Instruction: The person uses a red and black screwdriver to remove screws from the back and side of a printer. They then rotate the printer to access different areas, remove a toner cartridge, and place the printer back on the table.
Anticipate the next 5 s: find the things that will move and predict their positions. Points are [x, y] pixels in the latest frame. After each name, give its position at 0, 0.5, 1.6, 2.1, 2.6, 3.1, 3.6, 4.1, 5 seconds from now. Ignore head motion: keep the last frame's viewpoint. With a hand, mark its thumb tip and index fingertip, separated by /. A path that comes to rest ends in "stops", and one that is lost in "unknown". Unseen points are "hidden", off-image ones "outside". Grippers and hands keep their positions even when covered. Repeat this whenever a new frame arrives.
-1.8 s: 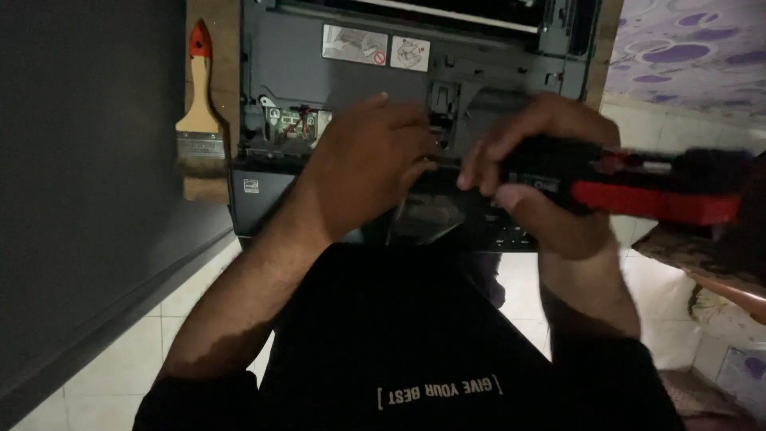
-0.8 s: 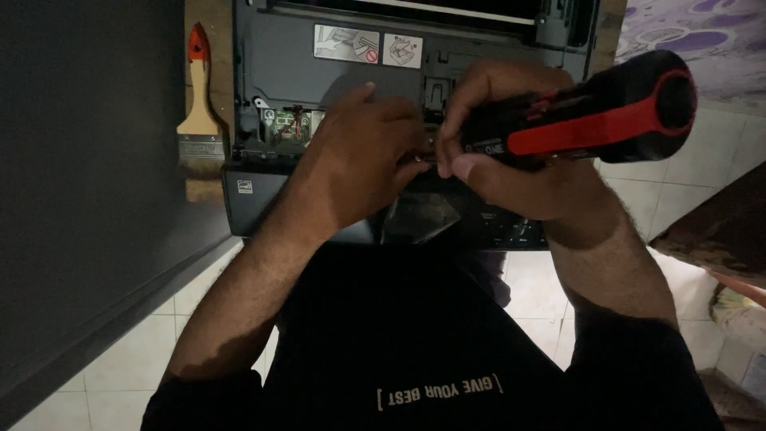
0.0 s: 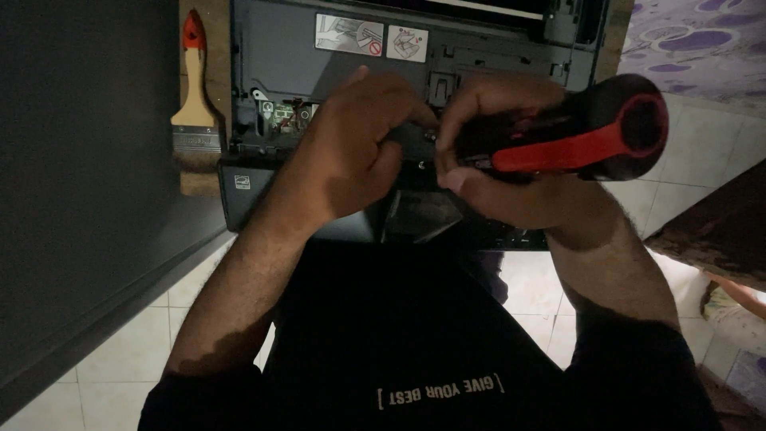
red and black screwdriver: [557, 142] [531, 157] [509, 172] [521, 157] [502, 180] [499, 181] [506, 152] [509, 181] [500, 132]
left hand: [394, 140]/[428, 130] [418, 153]/[423, 161] [436, 165]/[436, 154] [440, 166]/[440, 144] [444, 177]/[453, 147] [441, 167]/[435, 174] [437, 161]/[449, 159] [436, 160]/[446, 154] [437, 154]/[460, 125]
right hand: [436, 181]/[443, 160] [422, 185]/[430, 165] [443, 197]/[488, 113] [437, 206]/[517, 82] [433, 219]/[461, 121] [437, 211]/[439, 115] [448, 174]/[447, 97] [467, 199]/[435, 157] [479, 187]/[439, 125]

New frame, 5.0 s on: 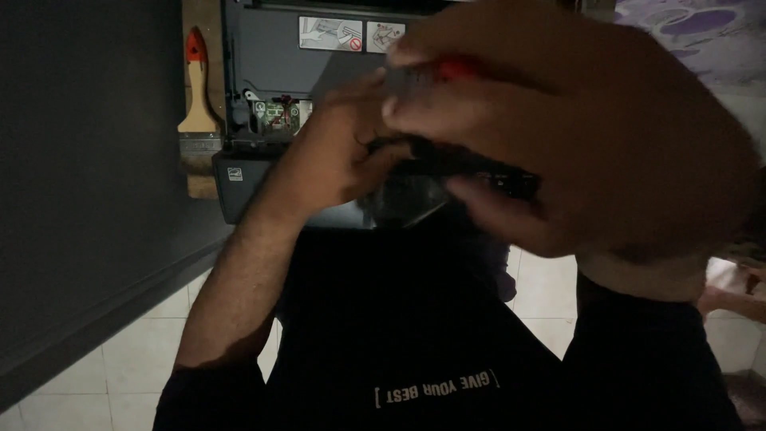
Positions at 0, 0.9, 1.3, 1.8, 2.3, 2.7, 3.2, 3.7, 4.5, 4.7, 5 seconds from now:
red and black screwdriver: [455, 114] [470, 141] [481, 129] [499, 127] [489, 118] [475, 122] [471, 156] [469, 140] [457, 119] [453, 108] [494, 156]
left hand: [418, 147]/[435, 118] [422, 157]/[419, 150] [435, 170]/[428, 136] [423, 169]/[434, 142] [429, 167]/[432, 138] [423, 164]/[431, 146] [416, 162]/[422, 141] [432, 164]/[421, 148] [432, 153]/[417, 146] [427, 149]/[425, 134] [428, 165]/[430, 146]
right hand: [446, 168]/[395, 109] [401, 194]/[437, 114] [400, 184]/[482, 119] [520, 125]/[497, 107] [438, 165]/[475, 84] [446, 177]/[424, 134] [443, 178]/[425, 140] [426, 186]/[453, 111] [408, 150]/[447, 87] [411, 142]/[446, 77] [427, 208]/[462, 52]

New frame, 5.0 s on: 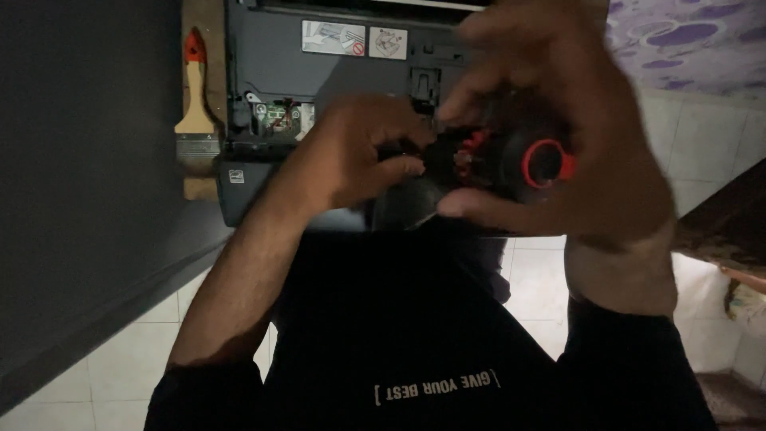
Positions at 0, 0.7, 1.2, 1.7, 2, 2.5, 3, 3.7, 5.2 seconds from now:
red and black screwdriver: [500, 158] [627, 136] [578, 112] [611, 124] [650, 152] [625, 132] [634, 189] outside outside
left hand: [430, 167]/[431, 148] [426, 151]/[421, 144] [426, 150]/[425, 139] [426, 151]/[429, 107] [458, 144]/[463, 94] [470, 128]/[473, 138] [459, 169]/[479, 151] [267, 123]/[252, 94] [282, 131]/[284, 114]
right hand: [432, 209]/[471, 56] [574, 146]/[586, 110] [517, 125]/[529, 99] [548, 132]/[557, 101] [579, 160]/[587, 118] [618, 164]/[628, 98] [682, 210]/[667, 158] outside [180, 87]/[159, 58]

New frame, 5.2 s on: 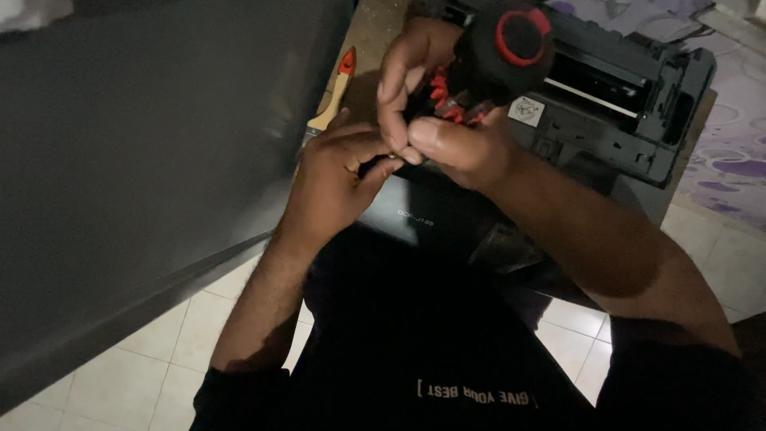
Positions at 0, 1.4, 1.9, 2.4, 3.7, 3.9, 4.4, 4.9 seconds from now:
red and black screwdriver: [473, 74] [426, 62] [425, 64] [422, 76] [399, 96] [409, 101] [378, 121] [408, 116]
left hand: [401, 160]/[412, 147] [401, 155]/[403, 154] [400, 150]/[403, 148] [398, 150]/[386, 166] [375, 153]/[364, 162] [376, 149]/[353, 166] [369, 160]/[353, 175] [374, 141]/[370, 154]
right hand: [408, 128]/[387, 96] [380, 87]/[366, 80] [379, 95]/[366, 83] [375, 121]/[367, 94] [347, 143]/[358, 122] [366, 148]/[358, 110] [343, 173]/[347, 81] [349, 166]/[342, 71]

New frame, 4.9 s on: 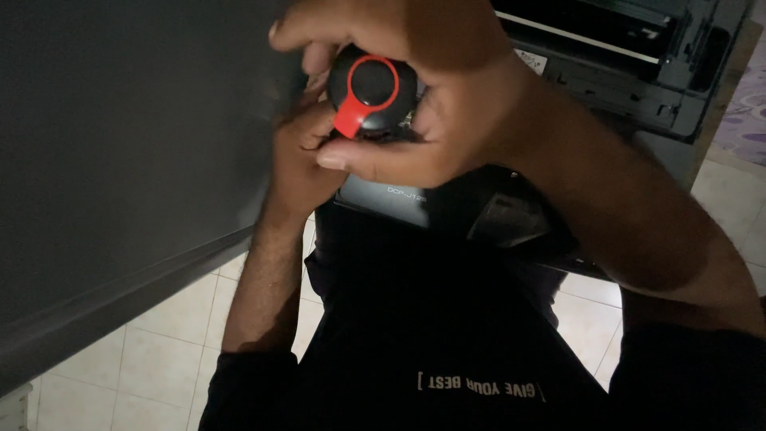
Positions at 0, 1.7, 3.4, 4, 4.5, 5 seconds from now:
red and black screwdriver: [372, 93] [346, 68] [363, 83] [361, 74] [365, 105] [379, 98]
left hand: [358, 123]/[355, 137] [369, 120]/[344, 138] [369, 117]/[370, 129] [370, 119]/[372, 133] [369, 129]/[368, 147] [361, 133]/[363, 140]
right hand: [315, 154]/[289, 50] [350, 110]/[272, 13] [348, 127]/[298, 51] [356, 119]/[289, 62] [359, 132]/[306, 70] [344, 139]/[335, 62]

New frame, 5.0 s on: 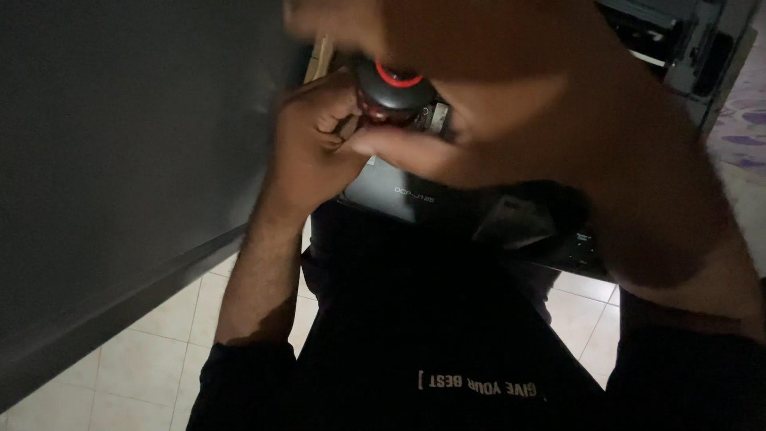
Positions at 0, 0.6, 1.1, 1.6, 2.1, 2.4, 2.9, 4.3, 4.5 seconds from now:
red and black screwdriver: [393, 86] [391, 105] [394, 88] [384, 118] [390, 88] [386, 103] [392, 91] outside outside
left hand: [364, 123]/[367, 130] [366, 123]/[378, 137] [376, 135]/[372, 139] [382, 125]/[377, 139] [362, 128]/[341, 141] [391, 125]/[382, 146] [393, 120]/[399, 125] [555, 191]/[576, 180] [659, 200]/[644, 194]
right hand: [354, 128]/[349, 45] [338, 147]/[396, 65] [345, 150]/[388, 48] [367, 158]/[323, 93] [328, 117]/[406, 96] [382, 119]/[341, 66] [383, 116]/[352, 67] [657, 281]/[658, 161] [719, 283]/[728, 192]

